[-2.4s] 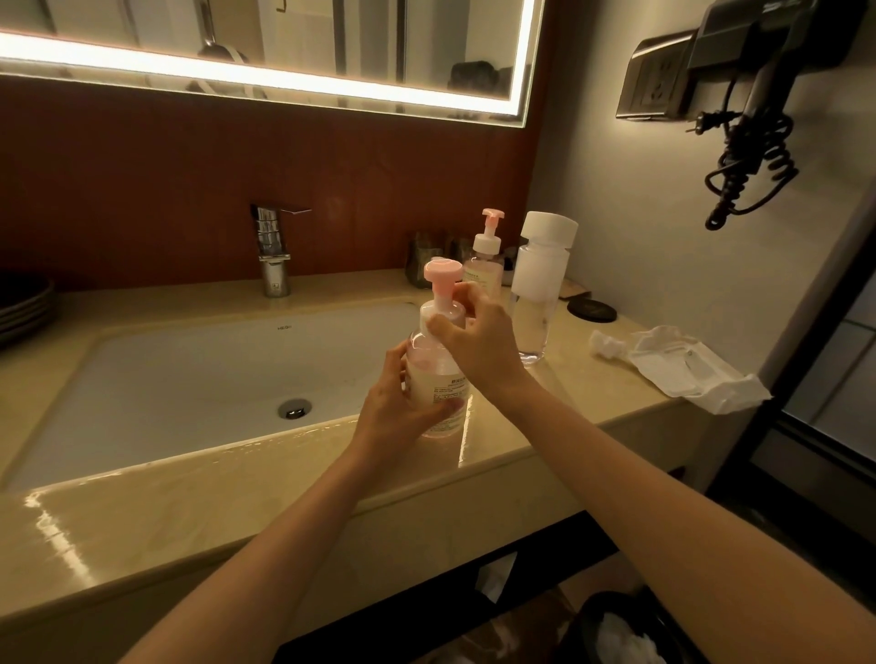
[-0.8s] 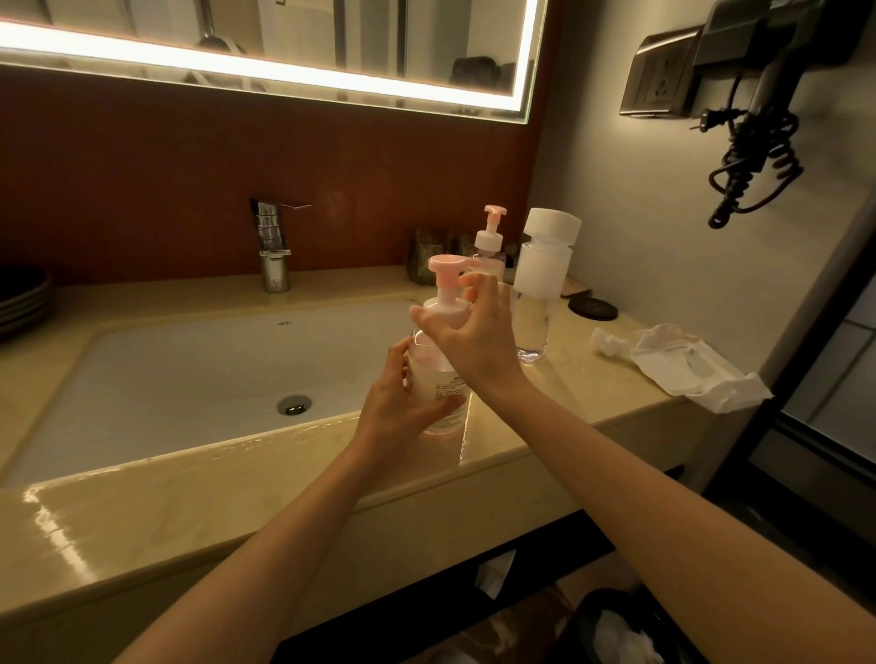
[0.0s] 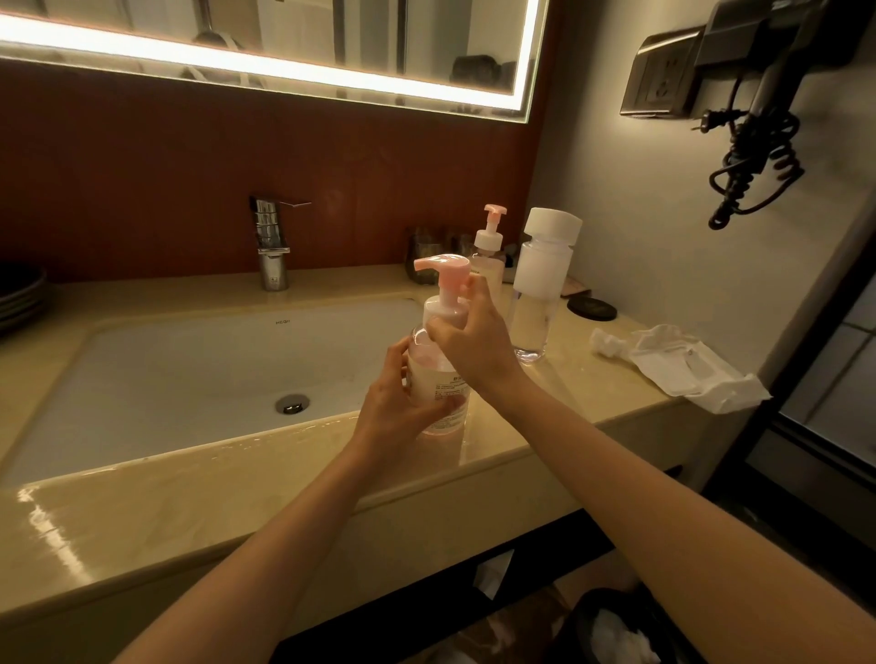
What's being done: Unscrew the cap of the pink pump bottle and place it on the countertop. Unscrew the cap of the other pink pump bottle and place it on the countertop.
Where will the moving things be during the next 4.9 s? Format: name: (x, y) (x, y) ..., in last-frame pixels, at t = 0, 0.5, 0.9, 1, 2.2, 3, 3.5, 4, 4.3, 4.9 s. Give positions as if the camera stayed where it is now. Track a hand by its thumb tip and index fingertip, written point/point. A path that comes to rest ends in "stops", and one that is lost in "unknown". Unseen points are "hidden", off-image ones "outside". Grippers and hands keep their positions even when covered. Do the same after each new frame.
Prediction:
pink translucent bottle: (439, 382) (441, 383) (441, 381) (440, 382) (522, 347) stops
pink pump cap with white collar: (449, 285) (449, 286) (447, 286) (447, 285) (588, 346) (590, 358) stops
pink translucent bottle: (487, 270) (487, 270) (487, 270) (487, 270) (487, 270) (487, 270) (487, 270) (487, 270) (482, 278) (428, 336)
pink pump cap with white collar: (491, 227) (491, 227) (491, 227) (491, 227) (491, 227) (491, 227) (491, 227) (495, 229) (488, 233) (432, 258)
left hand: (458, 395)/(420, 337) (460, 393)/(421, 337) (459, 394)/(421, 338) (459, 395)/(422, 339) (536, 377)/(498, 322) (466, 284)/(451, 277) (492, 278)/(457, 251) (502, 293)/(472, 248) (495, 297)/(471, 258) (450, 343)/(420, 293)
right hand: (424, 312)/(452, 270) (414, 309)/(450, 272) (422, 313)/(446, 273) (411, 312)/(450, 276) (557, 345)/(573, 362) (577, 277)/(575, 288) (550, 252)/(544, 262) (552, 257)/(548, 271) (553, 258)/(547, 270) (480, 260)/(493, 259)

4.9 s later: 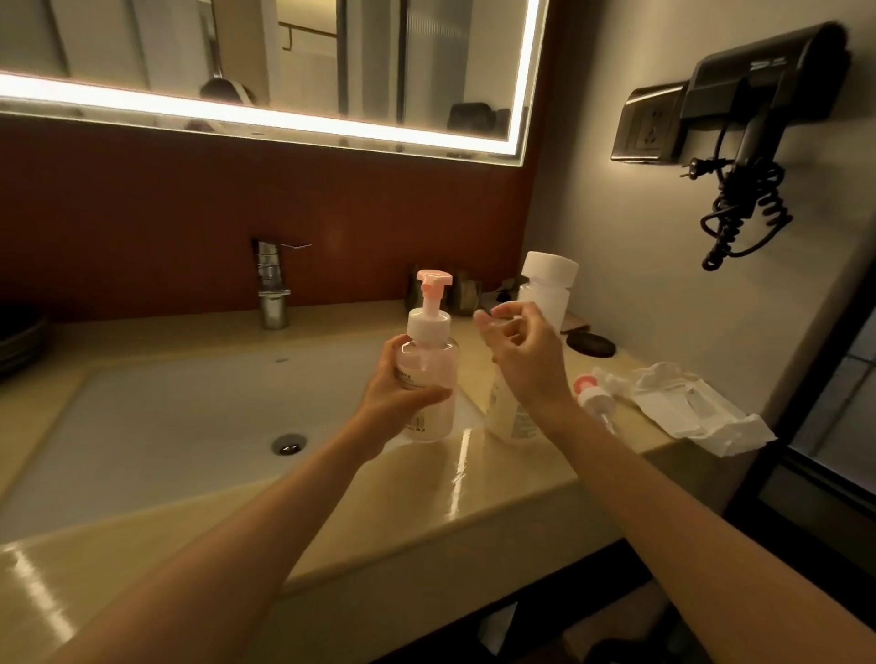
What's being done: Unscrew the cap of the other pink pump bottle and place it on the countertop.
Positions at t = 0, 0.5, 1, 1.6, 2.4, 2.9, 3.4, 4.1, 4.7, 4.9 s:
pink translucent bottle: (427, 389) (418, 441) (418, 439) (417, 439) (415, 439) stops
pink pump cap with white collar: (431, 305) (429, 342) stops
left hand: (450, 389)/(419, 337) (448, 429)/(409, 370) (447, 446)/(412, 383) (447, 449)/(415, 392) stops
right hand: (478, 308)/(491, 306) (419, 360)/(446, 334) (402, 370)/(429, 325) (408, 364)/(433, 326) (391, 357)/(438, 323) (391, 361)/(435, 325) (402, 365)/(433, 322) (394, 355)/(444, 313) (403, 362)/(436, 324) (397, 360)/(430, 320)

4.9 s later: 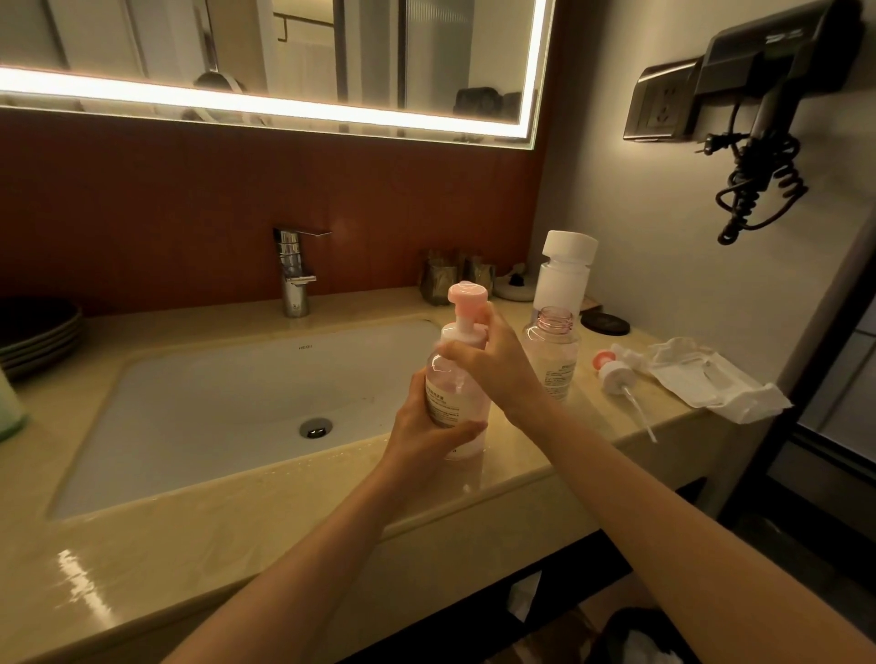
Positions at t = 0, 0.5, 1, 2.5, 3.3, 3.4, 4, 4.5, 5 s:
pink pump cap with white collar: (467, 314) (467, 314) (469, 315) (467, 316) (467, 316) (468, 316) (469, 316) (468, 318) (612, 258)
right hand: (434, 335)/(461, 297) (425, 339)/(463, 300) (429, 337)/(469, 300) (440, 341)/(471, 302) (440, 336)/(473, 297) (441, 337)/(477, 297) (446, 340)/(470, 297) (439, 344)/(471, 301) (594, 249)/(595, 245)

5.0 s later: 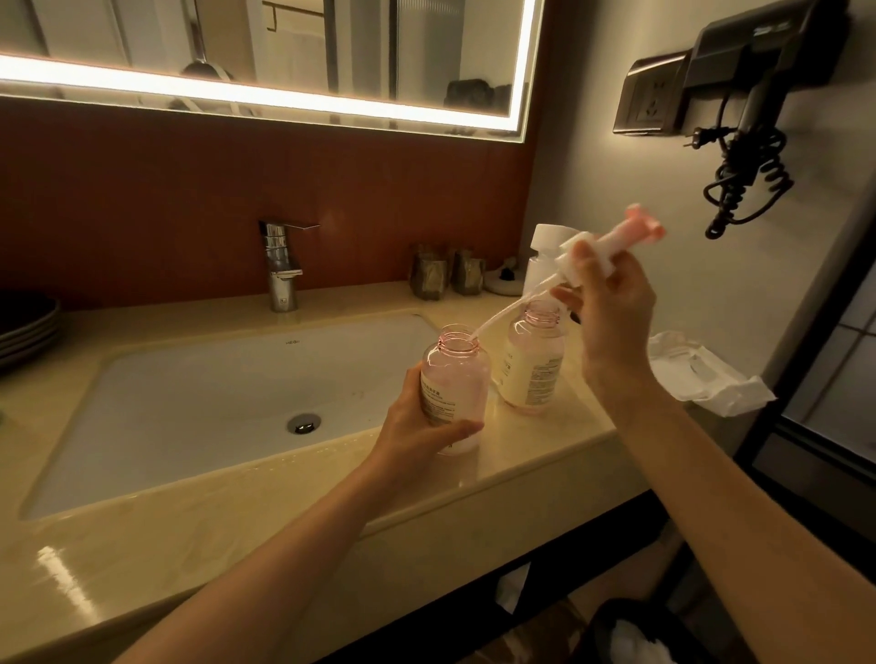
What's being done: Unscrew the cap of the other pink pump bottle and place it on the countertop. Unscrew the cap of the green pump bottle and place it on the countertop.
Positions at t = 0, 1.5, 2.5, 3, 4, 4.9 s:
pink translucent bottle: (454, 392) (507, 367) (491, 386) hidden hidden hidden
pink pump cap with white collar: (597, 251) (575, 368) (575, 368) hidden hidden hidden
left hand: (481, 421)/(446, 364) (523, 399)/(462, 328) (104, 392)/(69, 373) outside outside outside
right hand: (579, 242)/(581, 239) (580, 327)/(592, 318) (200, 363)/(208, 350) outside outside outside

